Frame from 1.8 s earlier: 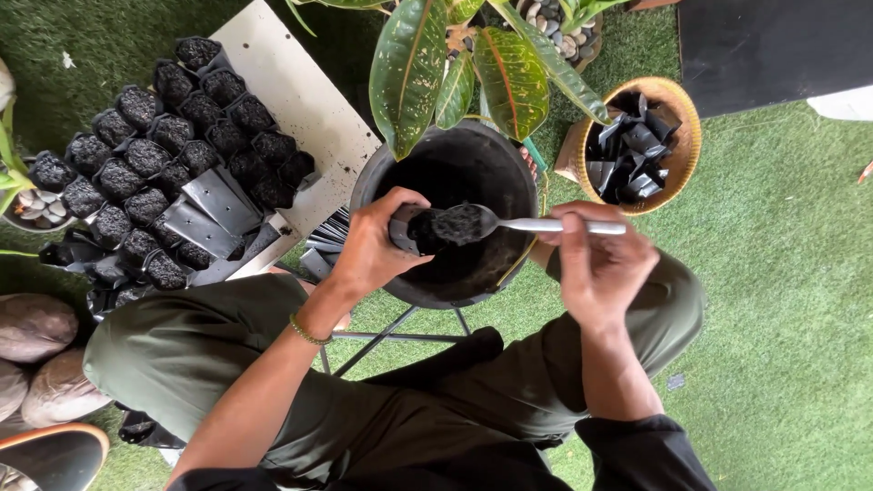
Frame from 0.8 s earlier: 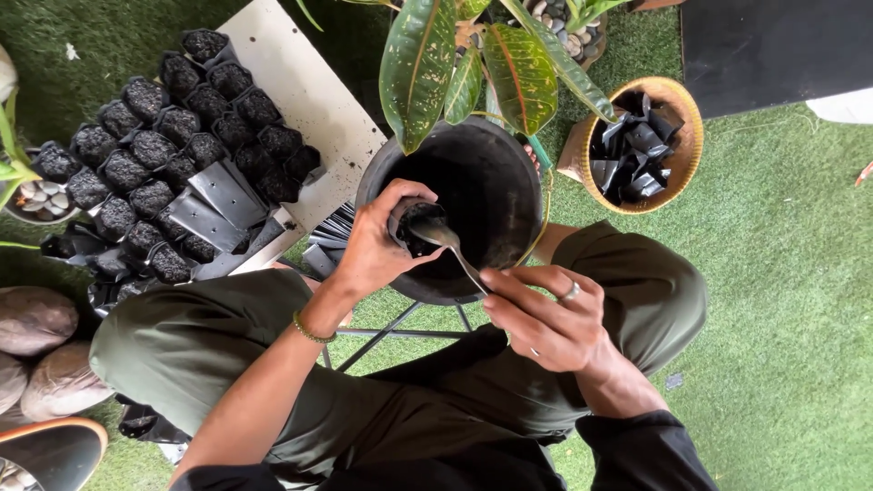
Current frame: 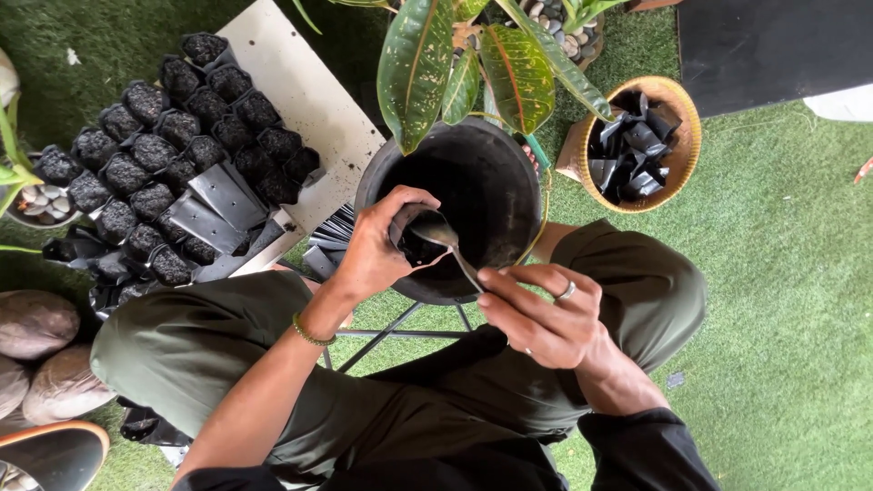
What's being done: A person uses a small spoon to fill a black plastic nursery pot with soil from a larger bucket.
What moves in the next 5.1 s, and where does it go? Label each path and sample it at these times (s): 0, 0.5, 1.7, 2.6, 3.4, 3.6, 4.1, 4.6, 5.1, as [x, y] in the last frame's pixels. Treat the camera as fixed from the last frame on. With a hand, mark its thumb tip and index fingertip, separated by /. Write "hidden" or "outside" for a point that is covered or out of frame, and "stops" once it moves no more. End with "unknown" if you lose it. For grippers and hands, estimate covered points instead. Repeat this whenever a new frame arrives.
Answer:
metal spoon: [464, 263] [456, 277] [540, 190] [454, 212] [515, 196] [540, 208] [475, 236] [463, 257] [474, 269]
black plastic nursery pot: [419, 235] [420, 235] [411, 220] [399, 224] [403, 220] [416, 218] [423, 224] [417, 225] [415, 232]
left hand: [448, 249]/[438, 200] [448, 258]/[438, 208] [440, 242]/[423, 179] [424, 247]/[415, 198] [430, 240]/[416, 189] [441, 234]/[429, 192] [448, 238]/[438, 198] [442, 242]/[435, 204] [445, 253]/[435, 205]
right hand: [499, 313]/[479, 304] [487, 320]/[473, 310] [599, 211]/[572, 200] [454, 214]/[454, 214] [555, 190]/[543, 186] [600, 205]/[581, 197] [510, 268]/[489, 269] [510, 302]/[478, 297] [526, 314]/[494, 316]

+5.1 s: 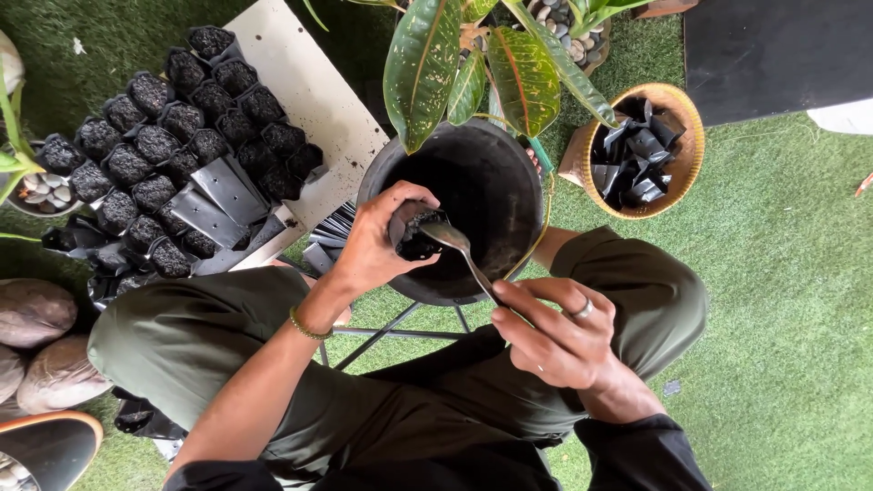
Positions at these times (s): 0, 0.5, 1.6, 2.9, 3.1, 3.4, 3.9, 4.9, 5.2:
metal spoon: [475, 269] [459, 267] [470, 277] [467, 279] [460, 266] [455, 276] [471, 275] [474, 273] [478, 257]
left hand: [446, 252]/[437, 204] [443, 248]/[436, 203] [444, 254]/[433, 195] [443, 247]/[430, 201] [443, 250]/[430, 205] [449, 240]/[430, 203] [441, 249]/[428, 202] [446, 247]/[428, 196] [441, 250]/[417, 200]
right hand: [526, 315]/[494, 316] [507, 314]/[475, 310] [516, 319]/[495, 320] [517, 332]/[482, 325] [508, 316]/[473, 304] [495, 336]/[467, 317] [516, 320]/[492, 315] [518, 313]/[491, 314] [528, 302]/[492, 300]

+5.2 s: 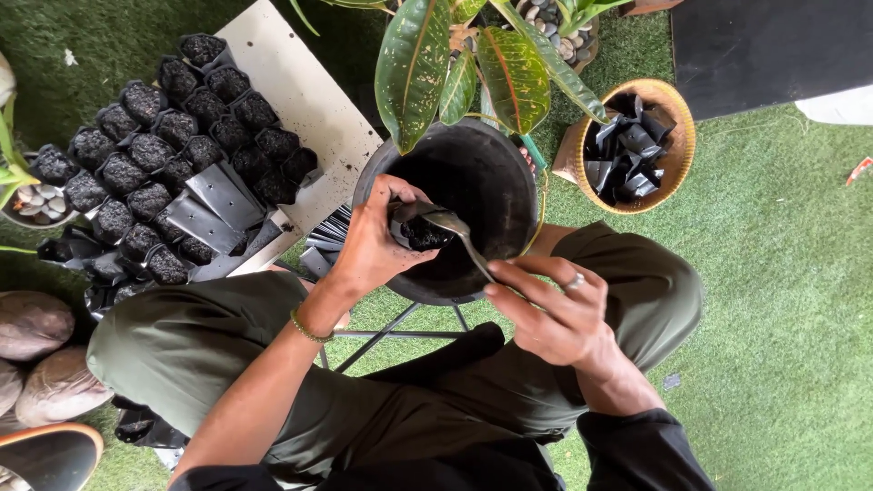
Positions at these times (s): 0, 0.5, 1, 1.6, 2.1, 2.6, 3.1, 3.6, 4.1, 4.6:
metal spoon: [473, 252] [538, 199] [449, 206] [447, 214] [531, 197] [482, 225] [486, 243] [459, 266] [465, 265] [485, 251]
black plastic nursery pot: [421, 226] [411, 218] [399, 224] [395, 228] [410, 216] [427, 220] [422, 221] [424, 227] [425, 225] [426, 214]
left hand: [437, 247]/[412, 199] [431, 239]/[427, 181] [429, 241]/[407, 202] [421, 242]/[409, 198] [435, 233]/[422, 190] [443, 238]/[437, 197] [444, 234]/[436, 195] [449, 247]/[439, 201] [446, 245]/[435, 199] [442, 232]/[436, 178]
right hand: [524, 294]/[488, 294] [603, 219]/[574, 210] [451, 200]/[452, 196] [452, 203]/[446, 207] [578, 194]/[563, 186] [514, 254]/[504, 245] [524, 287]/[510, 281] [491, 308]/[476, 307] [502, 307]/[482, 302] [522, 291]/[504, 292]

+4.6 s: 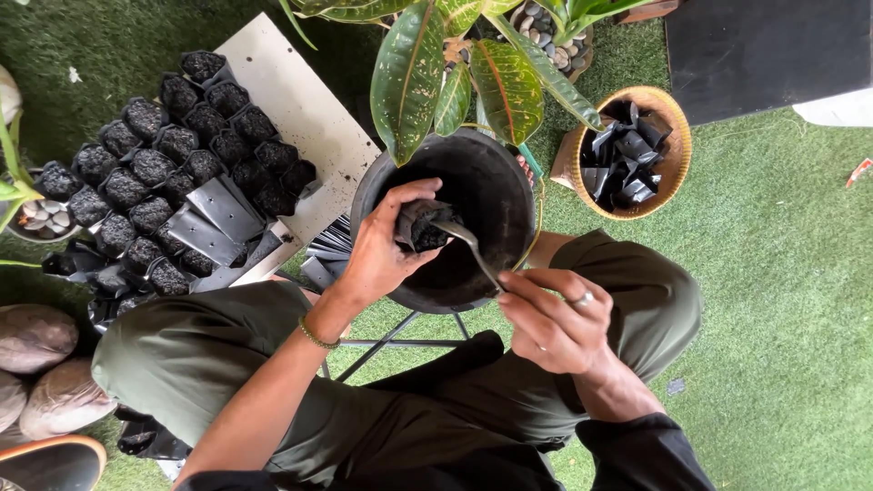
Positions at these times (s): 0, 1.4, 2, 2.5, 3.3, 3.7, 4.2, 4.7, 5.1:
metal spoon: [482, 262] [464, 270] [459, 274] [464, 279] [458, 274] [482, 261] [475, 229] [431, 294] [429, 291]
black plastic nursery pot: [424, 225] [421, 235] [421, 234] [423, 232] [424, 239] [418, 237] [400, 224] [397, 241] [401, 250]
left hand: [440, 242]/[433, 189] [447, 253]/[426, 209] [440, 257]/[431, 200] [433, 258]/[431, 197] [439, 259]/[439, 210] [437, 255]/[419, 213] [416, 246]/[406, 187] [417, 263]/[409, 209] [427, 269]/[419, 227]
right hand: [518, 301]/[500, 302] [510, 307]/[476, 307] [493, 326]/[476, 318] [502, 320]/[484, 318] [496, 317]/[474, 316] [529, 310]/[514, 304] [474, 231]/[469, 226] [440, 314]/[438, 314] [433, 332]/[432, 309]

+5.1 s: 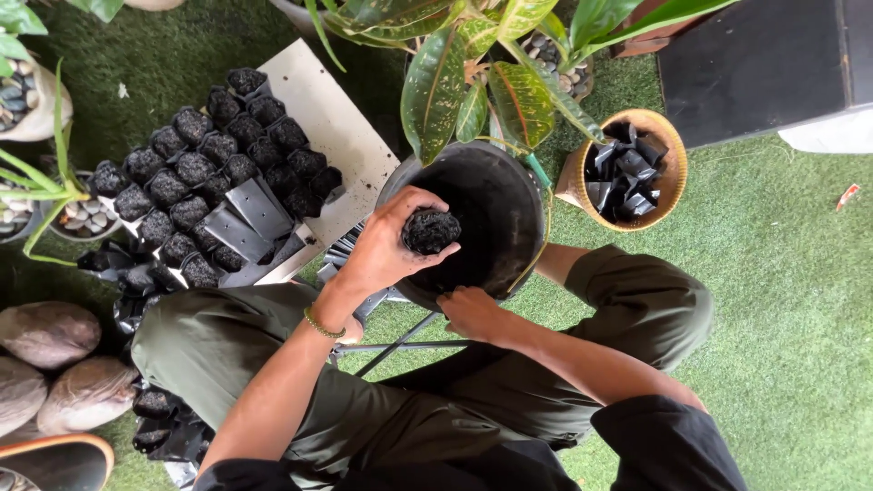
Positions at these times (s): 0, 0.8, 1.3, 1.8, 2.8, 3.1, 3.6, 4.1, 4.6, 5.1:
black plastic nursery pot: [430, 232] [484, 235] [514, 216] [514, 222] [467, 228] [473, 232] [471, 225] [470, 227] [470, 225] [458, 226]
left hand: [452, 250]/[447, 210] [483, 247]/[488, 205] [419, 248]/[466, 214] [461, 228]/[448, 231] [470, 249]/[466, 196] [474, 257]/[469, 204] [474, 239]/[465, 194] [469, 239]/[452, 202] [473, 246]/[471, 203] [463, 247]/[457, 200]
right hand: [448, 330]/[446, 308] [469, 251]/[494, 194] [495, 234]/[517, 190] [496, 239]/[515, 192] [450, 257]/[481, 203] [449, 251]/[471, 205] [446, 253]/[478, 192] [453, 244]/[481, 203] [459, 244]/[479, 193] [436, 248]/[462, 209]

